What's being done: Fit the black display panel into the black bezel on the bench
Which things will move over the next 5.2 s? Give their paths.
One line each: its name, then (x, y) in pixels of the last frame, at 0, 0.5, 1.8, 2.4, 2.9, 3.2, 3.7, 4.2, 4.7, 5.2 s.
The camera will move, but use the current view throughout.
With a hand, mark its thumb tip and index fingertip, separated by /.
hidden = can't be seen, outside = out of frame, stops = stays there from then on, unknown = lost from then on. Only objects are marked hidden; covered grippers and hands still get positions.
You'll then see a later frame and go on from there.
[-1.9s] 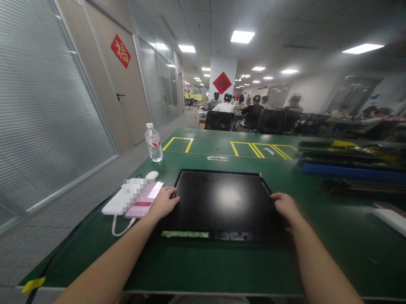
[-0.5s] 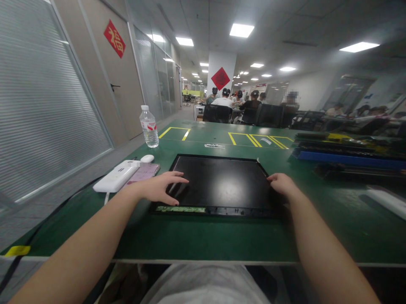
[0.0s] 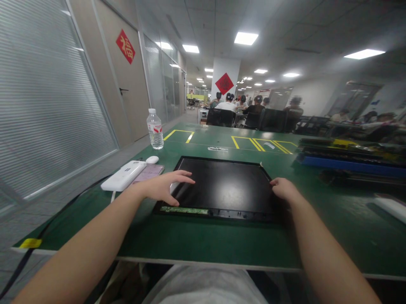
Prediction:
left hand: (177, 205)/(194, 184) (184, 194)/(188, 181) (181, 185)/(184, 179) (180, 182)/(183, 175) (172, 178)/(178, 175) (172, 178)/(179, 175) (173, 179)/(180, 177) (172, 177)/(179, 175) (172, 178)/(179, 172) (174, 171)/(177, 161)
right hand: (274, 191)/(268, 185) (265, 198)/(265, 179) (269, 216)/(262, 183) (268, 185)/(267, 180) (271, 184)/(270, 182) (272, 188)/(268, 186) (275, 191)/(268, 185) stops

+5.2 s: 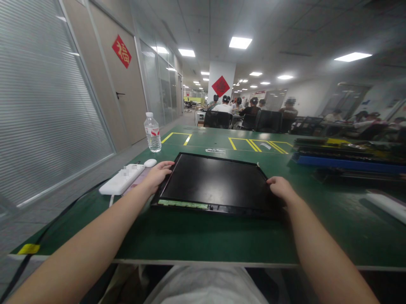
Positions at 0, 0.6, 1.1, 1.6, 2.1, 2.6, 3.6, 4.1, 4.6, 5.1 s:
black display panel: (219, 180) (219, 180) (219, 182) (220, 180) (220, 178) (222, 169) (235, 157) (275, 156) (296, 169) (294, 170)
left hand: (172, 173)/(175, 164) (178, 171)/(177, 165) (181, 173)/(179, 173) (186, 177)/(182, 175) (185, 173)/(181, 168) (182, 166)/(180, 157) (153, 144)/(180, 152) (178, 160)/(174, 163) (183, 167)/(186, 175) (188, 189)/(188, 183)

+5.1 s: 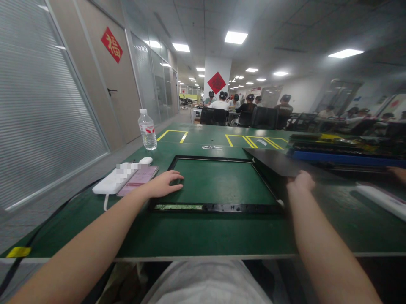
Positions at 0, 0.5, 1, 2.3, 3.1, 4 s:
black display panel: (289, 165) (286, 166) (285, 165) (284, 165) (284, 165) (262, 148)
left hand: (185, 186)/(184, 180) (185, 179)/(176, 187) (184, 173)/(175, 189) (159, 150)/(189, 176) (171, 153)/(177, 167) (176, 160)/(175, 162)
right hand: (298, 171)/(303, 169) (290, 177)/(298, 175) (288, 176)/(295, 173) (289, 176)/(295, 174) (288, 176)/(295, 173) (291, 159)/(294, 157)

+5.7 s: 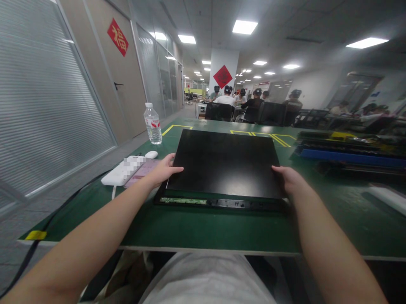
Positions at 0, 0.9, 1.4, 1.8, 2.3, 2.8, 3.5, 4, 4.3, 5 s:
black display panel: (227, 161) (223, 168) stops

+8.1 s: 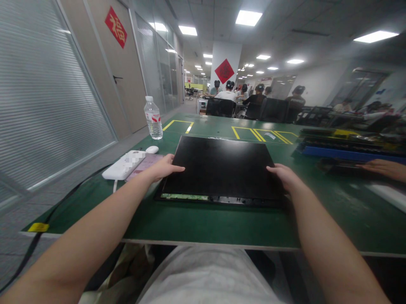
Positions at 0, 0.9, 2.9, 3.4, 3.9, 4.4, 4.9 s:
left hand: (188, 171)/(181, 160) (188, 172)/(184, 162) (176, 159)/(175, 152) (180, 163)/(178, 155) (180, 163)/(181, 155) (182, 165)/(181, 157) (182, 166)/(179, 159)
right hand: (264, 169)/(266, 167) (265, 169)/(267, 165) (269, 166)/(271, 162) (270, 166)/(272, 164) (273, 168)/(273, 165) (273, 169)/(273, 166) (274, 171)/(271, 167)

